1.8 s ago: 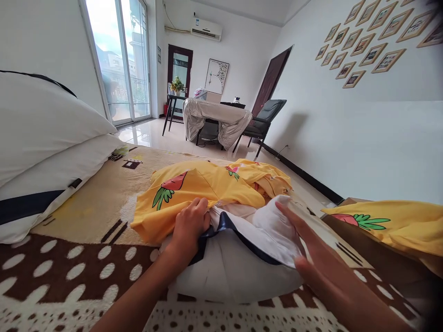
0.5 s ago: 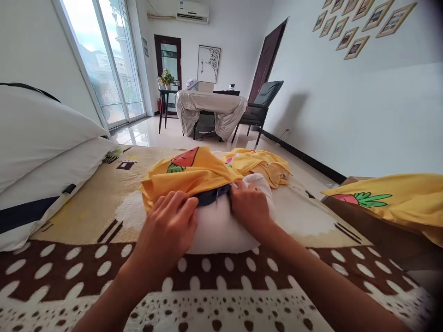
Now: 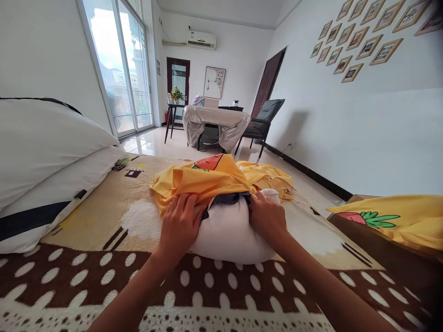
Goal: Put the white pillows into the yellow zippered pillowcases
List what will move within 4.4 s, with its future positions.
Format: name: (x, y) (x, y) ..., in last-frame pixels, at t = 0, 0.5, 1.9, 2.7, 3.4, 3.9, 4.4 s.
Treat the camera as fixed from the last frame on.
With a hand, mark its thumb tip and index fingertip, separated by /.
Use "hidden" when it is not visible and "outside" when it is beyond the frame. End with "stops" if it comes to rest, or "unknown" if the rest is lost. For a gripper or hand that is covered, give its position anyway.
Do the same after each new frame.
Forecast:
white pillow with navy trim: (227, 227) (230, 240) (252, 225) (268, 232) (269, 226) (272, 223) (297, 223)
yellow carrot-print pillowcase: (201, 182) (200, 188) (225, 173) (228, 175) (228, 178) (240, 174) (246, 168)
left hand: (201, 207)/(199, 198) (191, 216)/(194, 215) (220, 190)/(225, 194) (276, 201)/(273, 202) (284, 213)/(281, 211) (236, 190)/(238, 182) (260, 191)/(263, 191)
right hand: (254, 203)/(248, 196) (223, 263)/(216, 228) (262, 198)/(265, 198) (278, 205)/(273, 198) (265, 209)/(264, 204) (263, 211)/(275, 200) (255, 211)/(258, 197)

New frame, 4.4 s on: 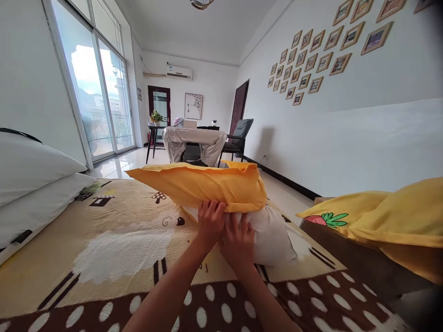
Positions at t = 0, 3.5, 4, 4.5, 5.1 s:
white pillow with navy trim: (258, 235) outside outside outside (168, 261)
yellow carrot-print pillowcase: (208, 186) (183, 172) (233, 227) (235, 223) (214, 196)
left hand: (222, 207)/(224, 207) (93, 243)/(111, 218) (162, 277)/(175, 263) (174, 246)/(179, 250) unknown

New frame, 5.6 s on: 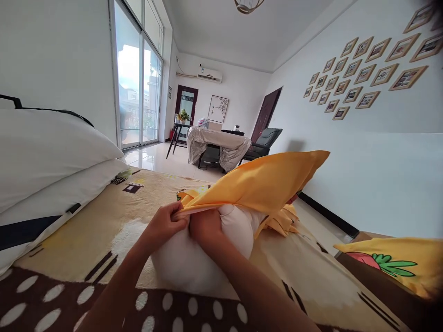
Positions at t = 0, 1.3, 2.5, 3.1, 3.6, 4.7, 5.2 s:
white pillow with navy trim: (201, 251) hidden (206, 246) (221, 229) (248, 237) hidden hidden
yellow carrot-print pillowcase: (253, 186) (239, 201) (238, 198) (239, 187) (239, 199) (244, 207) (248, 238)
left hand: (188, 219)/(182, 221) (201, 230)/(208, 232) (156, 243)/(166, 233) (171, 220)/(168, 225) (193, 241)/(188, 269) (219, 264)/(230, 259) (282, 321)/outside

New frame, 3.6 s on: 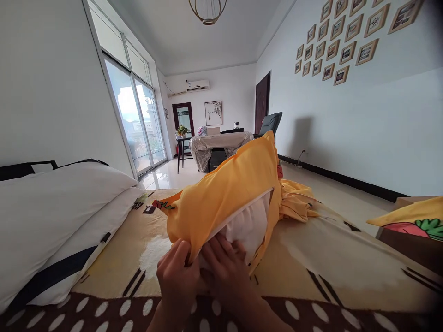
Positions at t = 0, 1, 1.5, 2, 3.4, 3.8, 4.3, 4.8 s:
white pillow with navy trim: (242, 231) hidden hidden (248, 231) (257, 229) (227, 234) (247, 252) (242, 249)
yellow carrot-print pillowcase: (225, 198) (229, 204) (237, 232) (231, 199) (224, 203) (214, 198) (223, 212) (224, 198)
left hand: (191, 244)/(188, 267) (213, 258)/(222, 253) (269, 297)/(277, 309) (199, 238)/(205, 234) (222, 243)/(225, 253) (196, 229)/(197, 240) (219, 266)/(217, 274) (197, 255)/(200, 257)

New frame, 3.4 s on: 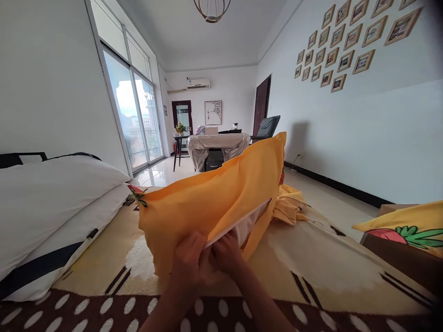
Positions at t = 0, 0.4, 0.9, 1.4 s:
white pillow with navy trim: (242, 231) (213, 234) (232, 252) (226, 249)
yellow carrot-print pillowcase: (211, 203) (203, 198) (212, 212) (213, 198)
left hand: (205, 243)/(208, 253) (181, 229)/(181, 240) (202, 265)/(200, 274) (182, 254)/(185, 256)
right hand: (207, 237)/(206, 239) (261, 208)/(261, 209) (261, 214)/(260, 224) (268, 219)/(270, 219)

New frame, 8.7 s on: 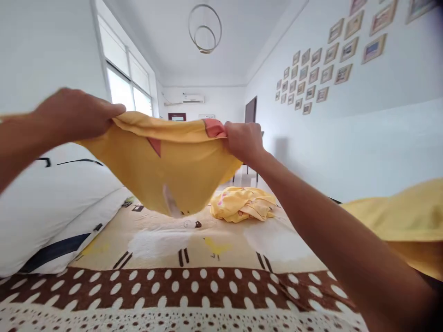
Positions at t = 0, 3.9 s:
white pillow with navy trim: (170, 198) (207, 193)
yellow carrot-print pillowcase: (170, 161) (204, 186)
left hand: (117, 116)/(116, 119) (124, 151)/(122, 157)
right hand: (230, 129)/(229, 130) (265, 96)/(264, 100)

